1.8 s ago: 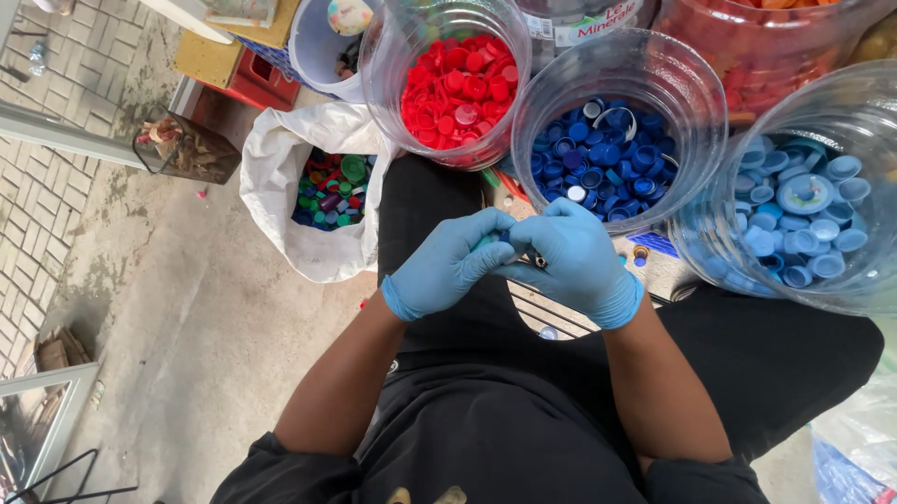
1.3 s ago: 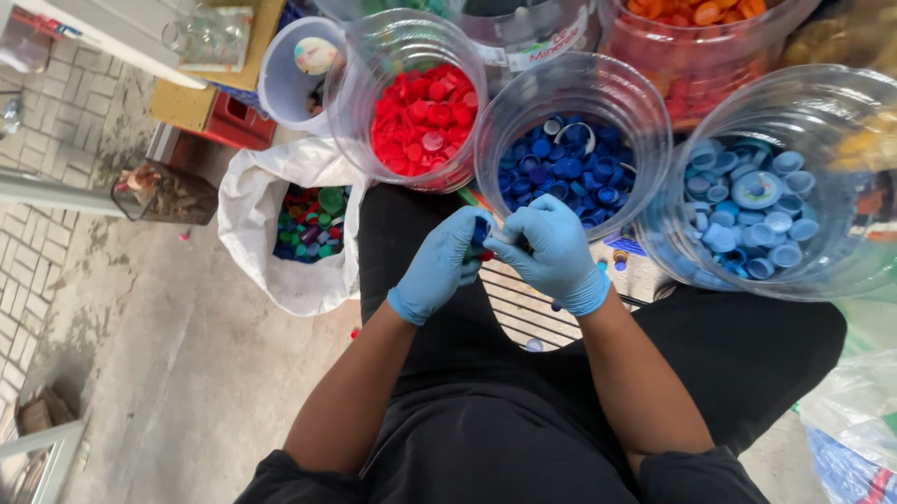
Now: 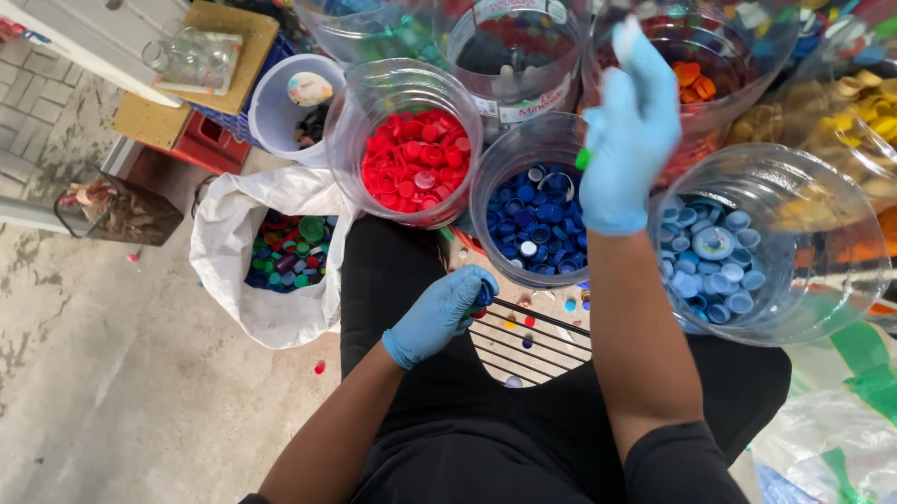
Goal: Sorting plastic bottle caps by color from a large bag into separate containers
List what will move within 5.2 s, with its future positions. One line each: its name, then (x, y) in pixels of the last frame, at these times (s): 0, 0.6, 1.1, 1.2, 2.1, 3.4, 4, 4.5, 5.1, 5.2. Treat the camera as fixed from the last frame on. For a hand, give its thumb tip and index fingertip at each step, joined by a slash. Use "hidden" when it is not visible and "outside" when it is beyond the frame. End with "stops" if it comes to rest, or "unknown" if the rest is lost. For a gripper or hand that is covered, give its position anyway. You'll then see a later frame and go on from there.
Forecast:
green-handled cutter: (583, 158) (591, 202) (598, 243) (598, 241) hidden (535, 272) hidden hidden (490, 272) (493, 270)
dark blue bottle cap: (484, 294) (489, 267) hidden hidden hidden hidden hidden hidden hidden hidden
red bottle cap: (478, 312) (482, 285) (485, 264) (485, 258) (523, 226) hidden hidden hidden hidden hidden
green bottle cap: hidden hidden (458, 268) (457, 262) (451, 261) (491, 252) hidden hidden hidden hidden
small brown cap piece: hidden hidden hidden hidden hidden hidden hidden (407, 273) (449, 263) (459, 254)
left hand: (478, 273)/(494, 300) (485, 247)/(493, 261) (468, 221)/(478, 238) (460, 215)/(476, 233) (429, 221)/(453, 252) (475, 238)/(484, 215) (423, 238)/(438, 267) (367, 218)/(383, 246) (413, 219)/(436, 229) (412, 224)/(428, 232)
right hand: (616, 75)/(637, 30) (466, 280)/(462, 239) (559, 236)/(573, 196) (561, 216)/(578, 176) (534, 227)/(530, 208) (484, 267)/(483, 233) outside (425, 242)/(416, 209) (459, 258)/(454, 249) (482, 241)/(477, 232)

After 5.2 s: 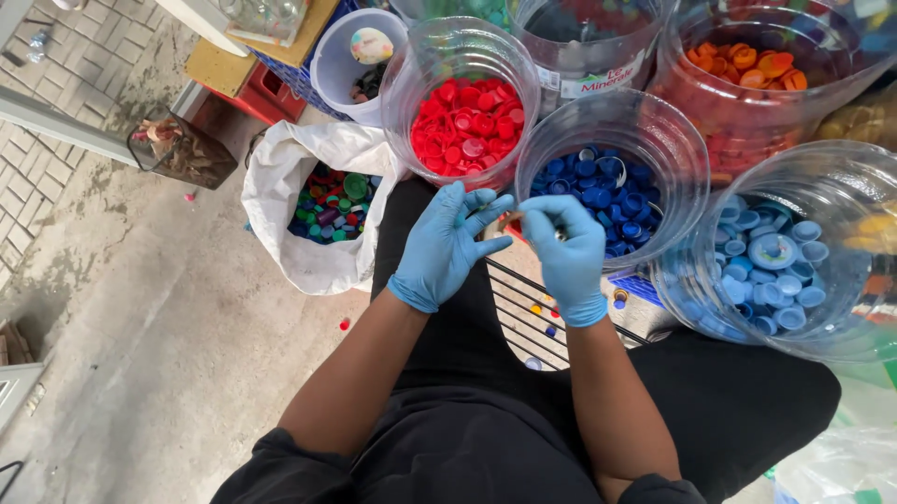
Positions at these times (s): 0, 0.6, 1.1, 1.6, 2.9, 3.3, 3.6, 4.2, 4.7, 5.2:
green-handled cutter: (534, 241) (555, 235) (572, 230) (653, 265) (534, 348) (543, 337) (549, 329) (564, 320) (569, 313) (573, 314)
teal bottle cap: hidden hidden (540, 206) (776, 234) hidden hidden hidden hidden hidden hidden
small brown cap piece: (502, 221) (518, 278) hidden hidden hidden hidden hidden hidden hidden hidden
left hand: (459, 185)/(473, 195) (464, 197)/(487, 170) (518, 224)/(508, 179) (376, 195)/(383, 178) (383, 209)/(366, 191) (367, 212)/(374, 209) (348, 203)/(345, 198) (332, 201)/(324, 188) (312, 185)/(319, 191) (339, 189)/(327, 184)
right hand: (527, 211)/(524, 201) (531, 268)/(513, 239) (540, 214)/(538, 201) (762, 240)/(776, 224) (505, 323)/(492, 322) (512, 313)/(501, 301) (525, 300)/(520, 284) (544, 284)/(543, 264) (562, 273)/(551, 263) (567, 275)/(555, 265)

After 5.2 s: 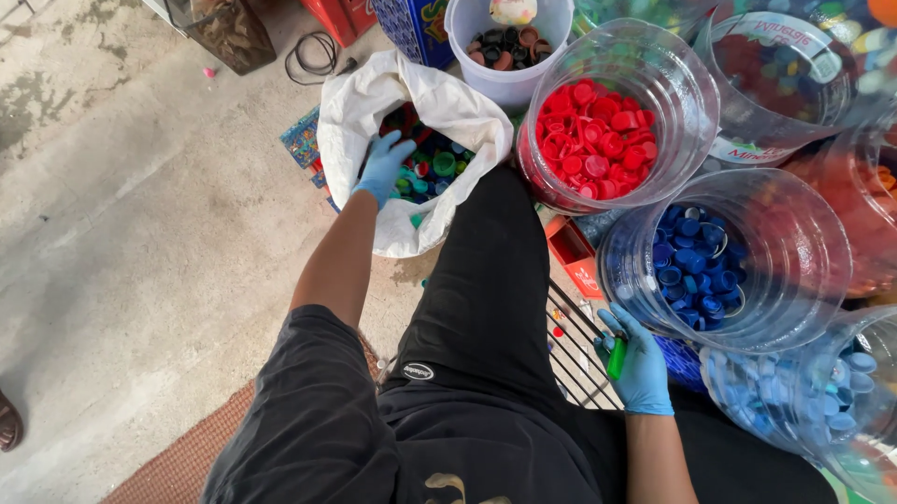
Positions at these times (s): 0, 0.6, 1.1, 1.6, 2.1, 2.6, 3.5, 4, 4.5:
green-handled cutter: (617, 357) (602, 363) (594, 366) (588, 369) hidden hidden hidden hidden hidden
left hand: (418, 143)/(401, 130) (450, 175)/(453, 168) (452, 173)/(454, 164) (452, 174)/(444, 167) (443, 167)/(438, 152) (439, 161)/(428, 147) (417, 232)/(437, 220) (420, 234)/(429, 232) (443, 169)/(431, 169)
right hand: (627, 320)/(614, 303) (609, 324)/(598, 313) (604, 328)/(592, 318) (593, 326)/(586, 322) (597, 353)/(593, 332) (607, 345)/(600, 334) unknown

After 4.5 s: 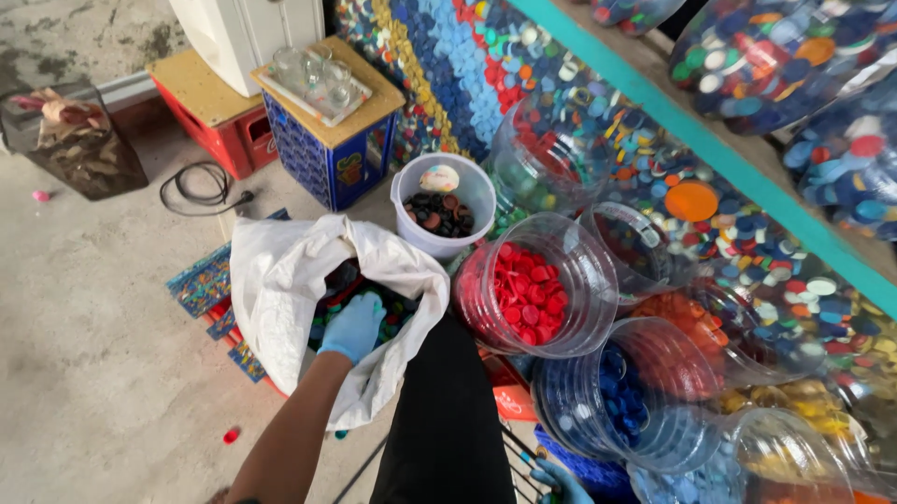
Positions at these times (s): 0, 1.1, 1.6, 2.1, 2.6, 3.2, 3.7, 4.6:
handful of mixed bottle caps: hidden hidden hidden hidden hidden (359, 328) (344, 324) (348, 312)
left hand: (382, 311)/(370, 312) (559, 342)/(563, 316) (630, 161)/(586, 133) (360, 326)/(363, 323) (380, 328)/(378, 315) (366, 309)/(360, 312) (345, 290)/(350, 304) (350, 306)/(351, 288)
right hand: (546, 483)/(538, 457) (551, 464)/(535, 455) (570, 464)/(548, 452) (546, 494)/(526, 460) (544, 487)/(527, 461) (550, 484)/(532, 455) (557, 481)/(539, 455) (558, 481)/(540, 456)

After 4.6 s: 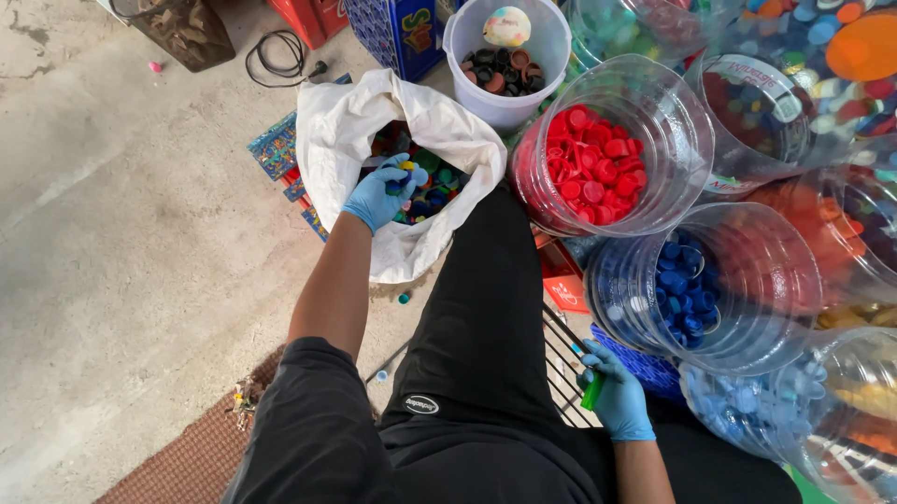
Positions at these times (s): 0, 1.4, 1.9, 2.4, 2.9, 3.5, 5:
green-handled cutter: (593, 391) (583, 377) (597, 385) (613, 394) (623, 400) (605, 383) (609, 381)
handful of mixed bottle caps: (402, 179) (684, 304) (829, 369) (806, 353) (763, 337) (702, 288) hidden
left hand: (404, 174)/(406, 156) (706, 318)/(700, 299) (871, 361)/(864, 354) (856, 344)/(812, 363) (806, 316)/(771, 350) (761, 269)/(746, 283) (763, 241)/(725, 272)
right hand: (598, 366)/(585, 342) (590, 352)/(580, 330) (606, 357)/(602, 335) (625, 369)/(614, 340) (634, 376)/(625, 345) (612, 359)/(599, 331) (615, 358)/(605, 330)

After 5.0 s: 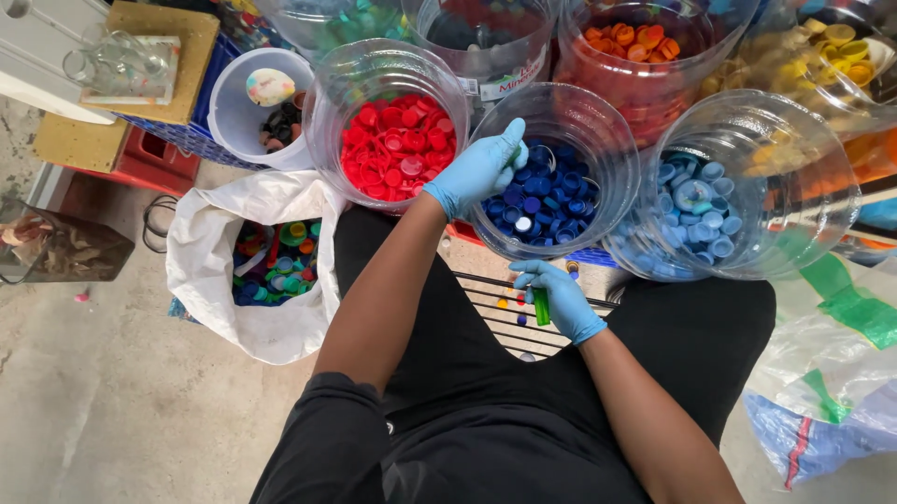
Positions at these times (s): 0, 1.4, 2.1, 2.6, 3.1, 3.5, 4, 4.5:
left hand: (521, 122)/(523, 164) (470, 64)/(469, 43) (522, 276)/(538, 303) (528, 272)/(531, 303) (526, 256)/(527, 287) (533, 265)/(536, 289) (540, 287)/(533, 307) (523, 285)/(519, 309)
right hand: (532, 283)/(512, 265) (526, 285)/(500, 271) (516, 304)/(517, 278) (520, 302)/(525, 281) (520, 290)/(522, 273) (527, 292)/(532, 282) (509, 311)/(515, 293) (505, 307)/(516, 303)

